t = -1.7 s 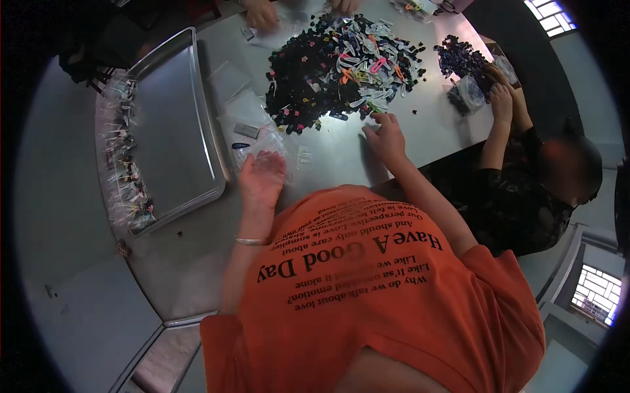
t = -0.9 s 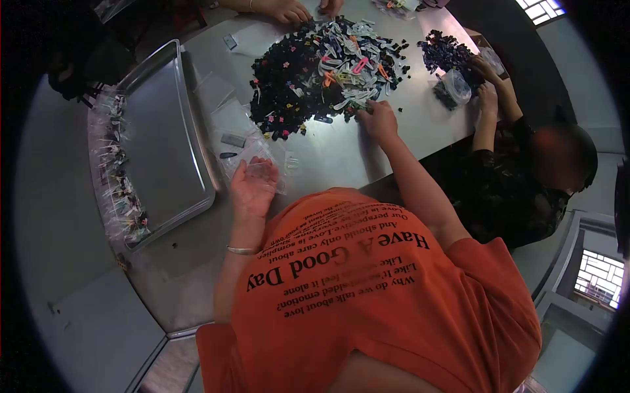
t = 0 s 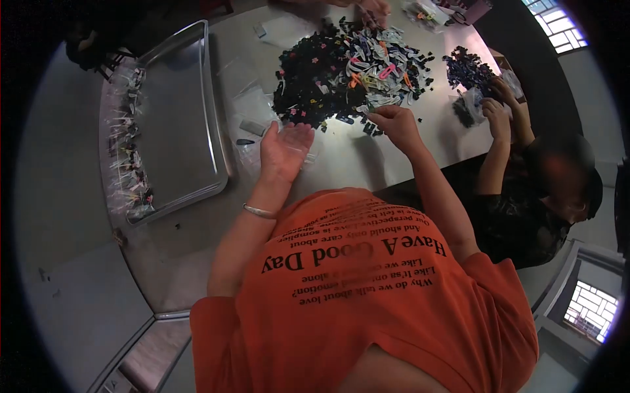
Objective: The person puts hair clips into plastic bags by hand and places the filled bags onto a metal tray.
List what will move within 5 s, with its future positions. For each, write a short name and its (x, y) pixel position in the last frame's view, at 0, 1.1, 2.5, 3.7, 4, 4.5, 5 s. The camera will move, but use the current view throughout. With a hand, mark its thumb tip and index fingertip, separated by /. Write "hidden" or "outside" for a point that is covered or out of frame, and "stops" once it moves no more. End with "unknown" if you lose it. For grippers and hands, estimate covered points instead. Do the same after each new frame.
clear plastic bag: (293, 145) (297, 142) (296, 147) (287, 154) (282, 154) (288, 152) (289, 145)
green hair clip: (366, 113) hidden (295, 148) (280, 153) (274, 152) (280, 151) (282, 145)
left hand: (272, 120)/(289, 124) (270, 130)/(297, 128) (271, 136)/(298, 132) (259, 145)/(290, 136) (254, 146)/(283, 136) (261, 143)/(291, 137) (263, 138)/(292, 131)
right hand: (369, 116)/(372, 117) (314, 145)/(314, 139) (319, 146)/(317, 139) (346, 132)/(360, 113) (362, 140)/(378, 119) (350, 129)/(358, 118) (348, 126)/(354, 118)

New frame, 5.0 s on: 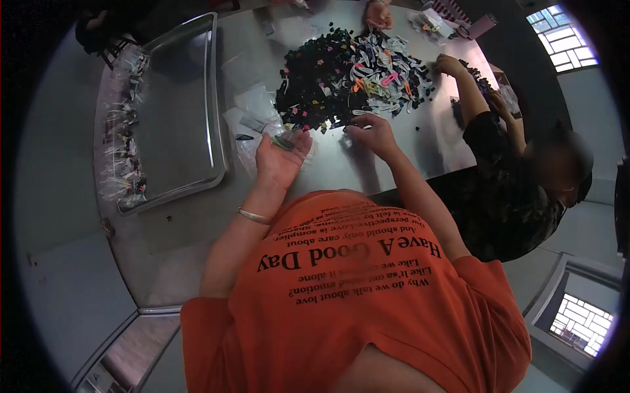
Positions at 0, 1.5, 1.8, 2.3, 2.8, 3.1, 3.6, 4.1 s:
clear plastic bag: (289, 143) (298, 144) (295, 143) (293, 143) (295, 137) (292, 117) (271, 129) (272, 135)
left hand: (264, 134)/(293, 130) (276, 131)/(297, 125) (275, 134)/(296, 127) (271, 133)/(294, 127) (271, 128)/(292, 116) (265, 128)/(275, 118) (256, 141)/(258, 124) (282, 158)/(283, 144)
right hand: (349, 129)/(355, 121) (348, 130)/(357, 118) (350, 127)/(355, 117) (347, 128)/(349, 120) (317, 146)/(322, 123) (319, 118)/(315, 94) (280, 107)/(269, 89) (281, 128)/(273, 115)

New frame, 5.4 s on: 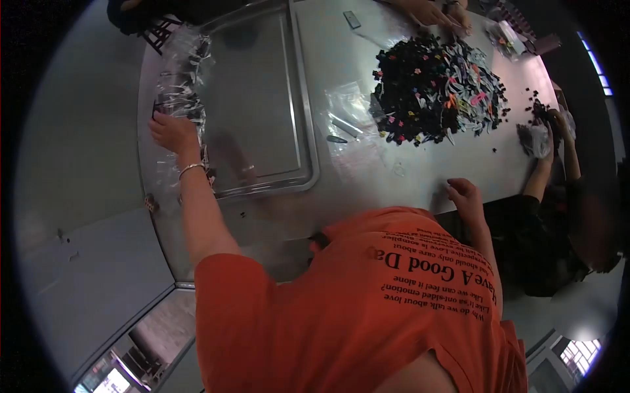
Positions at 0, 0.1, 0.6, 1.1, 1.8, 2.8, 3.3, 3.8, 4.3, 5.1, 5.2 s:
clear plastic bag: hidden hidden hidden (384, 146) (424, 140) (429, 176) (411, 174) (401, 168) (393, 181) (370, 179) hidden
left hand: (182, 116)/(162, 115) (208, 104)/(186, 99) (329, 117)/(318, 114) (356, 119)/(359, 123) (416, 164)/(414, 169) (318, 222)/(298, 210) (341, 206)/(335, 194) (355, 150)/(351, 149) (351, 106)/(345, 106) (347, 107)/(342, 108) (347, 112)/(341, 112)
right hand: (450, 189)/(450, 182) (446, 185)/(446, 178) (437, 187)/(437, 178) (414, 180)/(431, 139) (439, 157)/(427, 164) (446, 170)/(442, 159) (425, 171)/(418, 163) (415, 169)/(408, 155) (402, 173)/(388, 166) (378, 165)/(359, 157) (375, 168)/(355, 158)

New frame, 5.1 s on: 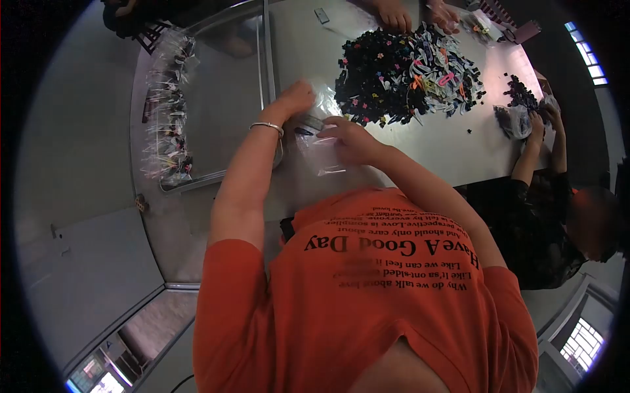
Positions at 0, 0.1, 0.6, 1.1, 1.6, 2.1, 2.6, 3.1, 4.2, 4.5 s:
clear plastic bag: hidden hidden hidden hidden hidden hidden hidden hidden (347, 111) (330, 105)
small grey rectangular block: (311, 123) (311, 123) (311, 123) (311, 123) (311, 123) (311, 123) (311, 123) (311, 123) (302, 98) (311, 101)
stack of clear plastic bags: (319, 101) (318, 103) (321, 105) (321, 108) (321, 111) (317, 113) (316, 118) (317, 123) (319, 110) (319, 110)
left hand: (312, 93)/(309, 95) (312, 97)/(308, 99) (312, 106)/(307, 106) (313, 112)/(306, 111) (311, 115)/(307, 113) (309, 104)/(306, 106) (298, 121)/(293, 125) (298, 117)/(296, 119) (303, 108)/(293, 101) (309, 112)/(298, 104)
right hand: (340, 144)/(320, 136) (337, 147)/(316, 138) (329, 142)/(322, 136) (326, 147)/(319, 141) (332, 150)/(322, 140) (333, 128)/(321, 119) (341, 168)/(338, 156) (342, 167)/(340, 162) (357, 122)/(361, 121) (330, 121)/(334, 114)

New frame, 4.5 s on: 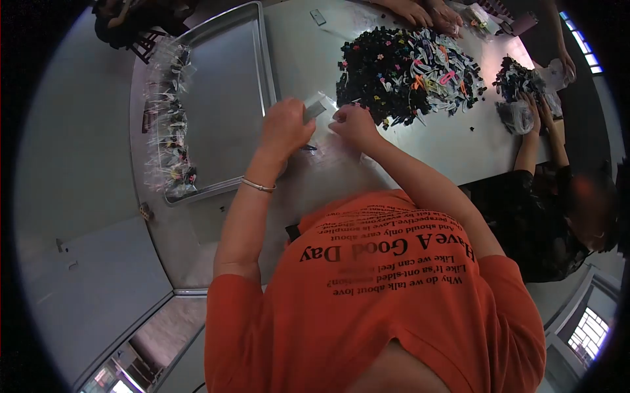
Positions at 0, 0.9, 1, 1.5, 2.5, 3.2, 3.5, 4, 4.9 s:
clear plastic bag: (333, 110) (333, 119) (339, 125) (349, 150) (354, 143) (350, 151) (348, 150) (354, 145) (350, 130)
small grey rectangular block: (314, 110) hidden hidden hidden hidden (314, 126) stops
white hair clip: hidden hidden hidden hidden hidden (424, 119) (429, 115) (450, 108) (432, 120)
left hand: (312, 120)/(301, 112) (323, 123)/(321, 128) (332, 129)/(328, 135) (340, 140)/(334, 137) (338, 122)/(356, 116) (330, 129)/(342, 129) (328, 127)/(341, 126) (335, 119)/(352, 120) (324, 107)/(350, 111)
right hand: (333, 126)/(337, 119) (362, 95)/(348, 101) (351, 112)/(348, 101) (367, 155)/(362, 138) (363, 180)/(357, 150) (424, 129)/(430, 119) (428, 121)/(430, 119) (452, 107)/(461, 112) (434, 120)/(432, 116)

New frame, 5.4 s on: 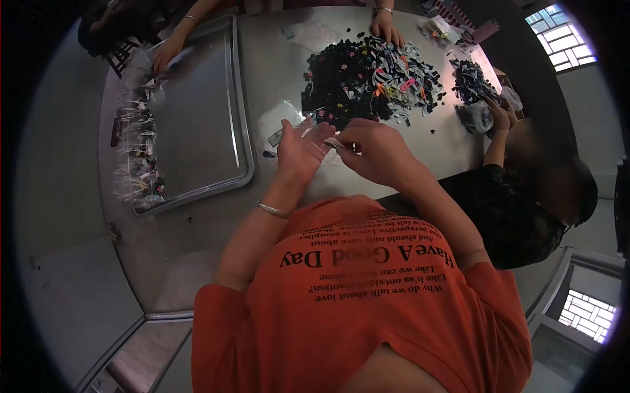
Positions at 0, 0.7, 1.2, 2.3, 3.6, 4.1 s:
clear plastic bag: (315, 141) (294, 154) (296, 151) (300, 139) (302, 155) (300, 156)
white hair clip: (335, 143) (290, 153) (290, 152) (293, 140) hidden hidden
left hand: (282, 120)/(315, 120) (270, 142)/(300, 133) (271, 144)/(299, 138) (273, 133)/(302, 124) (277, 142)/(303, 137) (276, 147)/(303, 140)
right hand: (341, 150)/(340, 143) (360, 128)/(364, 115) (337, 123)/(339, 104) (339, 120)/(336, 113) (357, 148)/(358, 141) (354, 135)/(354, 128)

